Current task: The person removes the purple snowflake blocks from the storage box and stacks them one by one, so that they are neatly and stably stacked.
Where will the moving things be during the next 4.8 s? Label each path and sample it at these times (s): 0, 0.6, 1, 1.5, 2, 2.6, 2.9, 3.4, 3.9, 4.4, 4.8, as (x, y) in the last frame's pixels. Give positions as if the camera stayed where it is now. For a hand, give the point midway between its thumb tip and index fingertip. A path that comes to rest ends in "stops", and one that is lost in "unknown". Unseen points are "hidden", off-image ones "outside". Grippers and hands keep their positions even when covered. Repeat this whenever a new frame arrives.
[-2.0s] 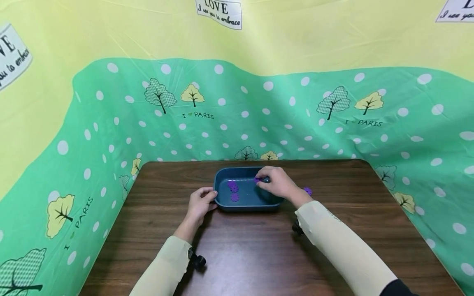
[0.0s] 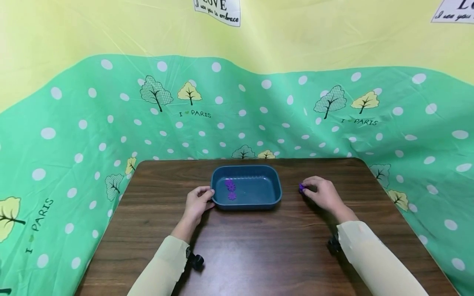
right hand: (312, 188) (312, 190) (312, 190) (312, 190) (312, 191) (313, 187) (308, 177) (283, 171) (259, 178) (243, 190) (239, 197)

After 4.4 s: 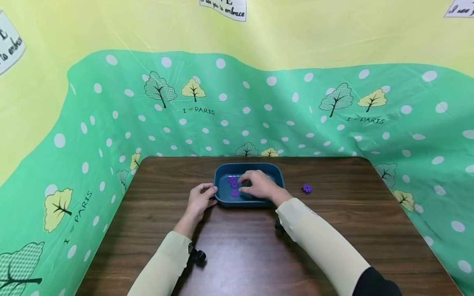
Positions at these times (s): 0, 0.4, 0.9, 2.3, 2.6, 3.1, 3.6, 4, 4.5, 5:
purple snowflake block: (235, 193) (235, 193) (236, 193) (236, 193) (236, 193) (236, 193) (236, 193) (240, 191) (242, 189) (246, 188)
right hand: (246, 188) (242, 194) (241, 195) (241, 197) (240, 196) (241, 196) (240, 196) (243, 193) (246, 193) (251, 188)

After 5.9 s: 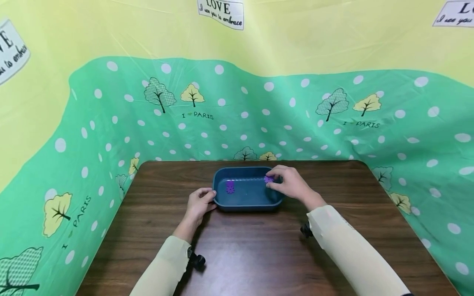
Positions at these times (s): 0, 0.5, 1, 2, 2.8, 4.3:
purple snowflake block: (268, 179) (287, 178) (303, 184) (306, 191) hidden (305, 191)
right hand: (274, 182) (294, 181) (311, 186) (314, 193) unknown

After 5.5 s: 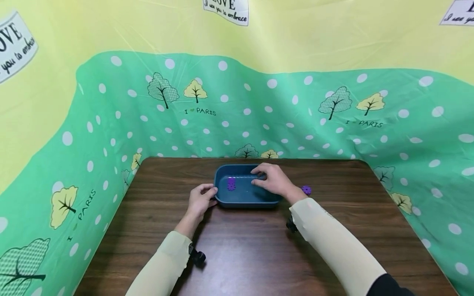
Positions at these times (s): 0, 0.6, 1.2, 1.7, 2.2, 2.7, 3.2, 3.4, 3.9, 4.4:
purple snowflake block: (232, 187) (232, 187) (232, 187) (232, 186) (232, 187) (232, 187) (233, 186) (233, 187) (238, 183) (247, 181)
right hand: (259, 179) (242, 187) (238, 188) (237, 190) (237, 192) (236, 190) (237, 189) (238, 189) (243, 186) (252, 183)

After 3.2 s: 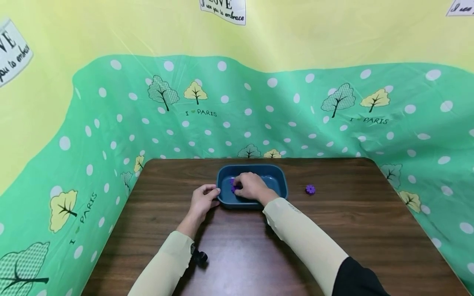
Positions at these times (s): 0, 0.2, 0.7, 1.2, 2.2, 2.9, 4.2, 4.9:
purple snowflake block: (236, 187) (236, 188) (241, 184) (250, 182) (269, 179) (289, 178) (312, 187) (311, 188)
right hand: (240, 190) (241, 190) (246, 187) (255, 184) (275, 181) (295, 180) (322, 188) (320, 189)

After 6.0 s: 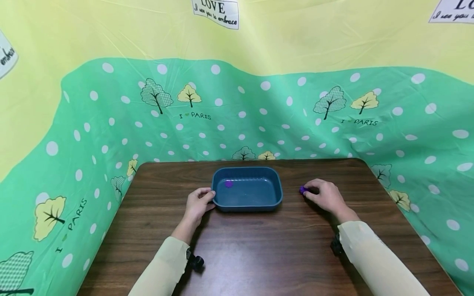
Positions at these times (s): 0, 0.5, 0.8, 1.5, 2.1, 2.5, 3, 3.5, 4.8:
right hand: (314, 191) (313, 191) (314, 189) (313, 182) (291, 175) (271, 176) (253, 182) (242, 187) (235, 188)

